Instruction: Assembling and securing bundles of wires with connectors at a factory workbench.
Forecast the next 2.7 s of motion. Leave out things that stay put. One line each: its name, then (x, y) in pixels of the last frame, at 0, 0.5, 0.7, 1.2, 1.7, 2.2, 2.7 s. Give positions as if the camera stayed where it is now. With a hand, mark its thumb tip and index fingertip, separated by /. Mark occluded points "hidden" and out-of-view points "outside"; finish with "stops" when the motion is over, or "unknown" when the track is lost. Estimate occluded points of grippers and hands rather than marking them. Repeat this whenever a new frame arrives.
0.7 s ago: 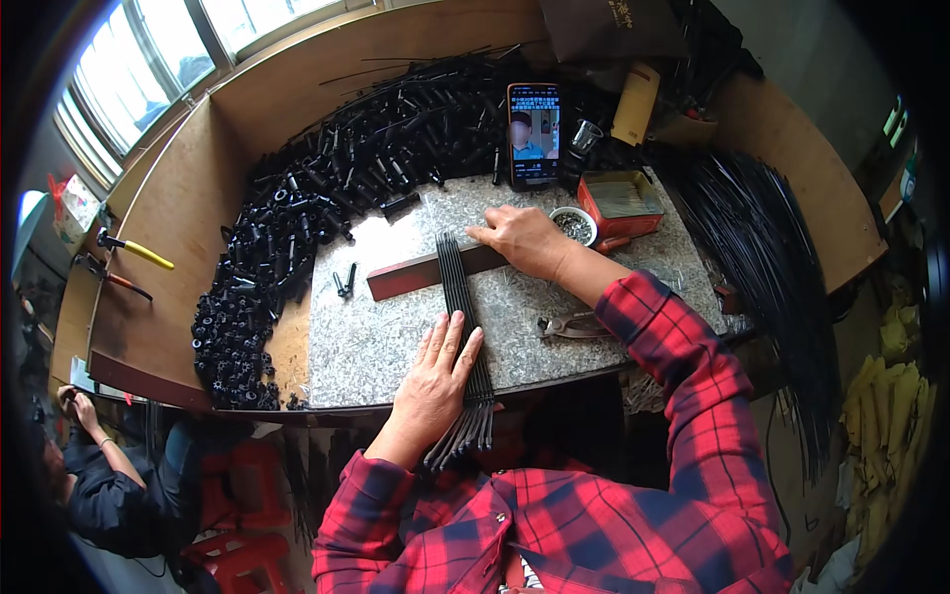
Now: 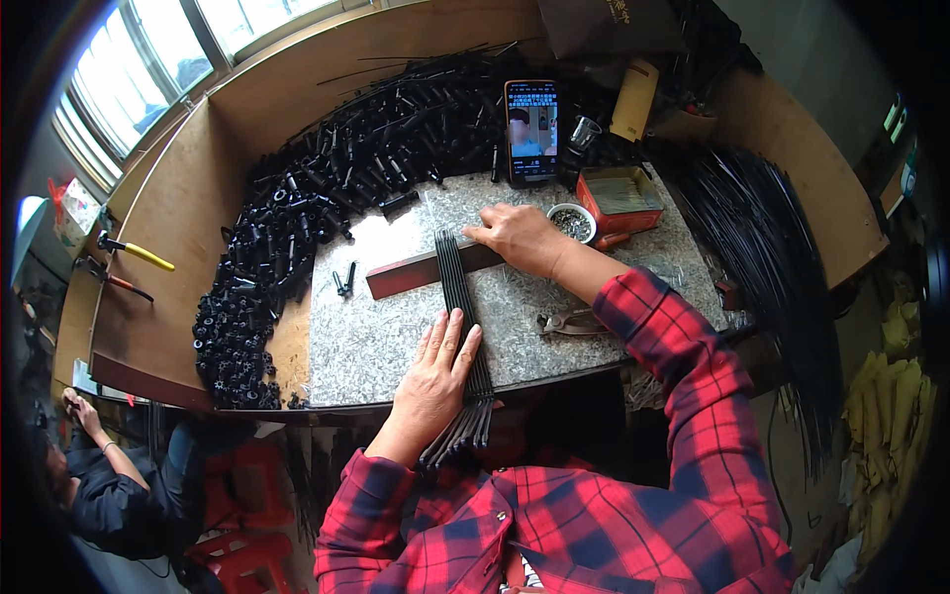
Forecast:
right hand: (489, 237)/(477, 232) (496, 229)/(482, 226) (495, 226)/(481, 226) (494, 232)/(480, 229) (481, 227)/(468, 221) (635, 204)/(630, 199) (633, 203)/(631, 199)

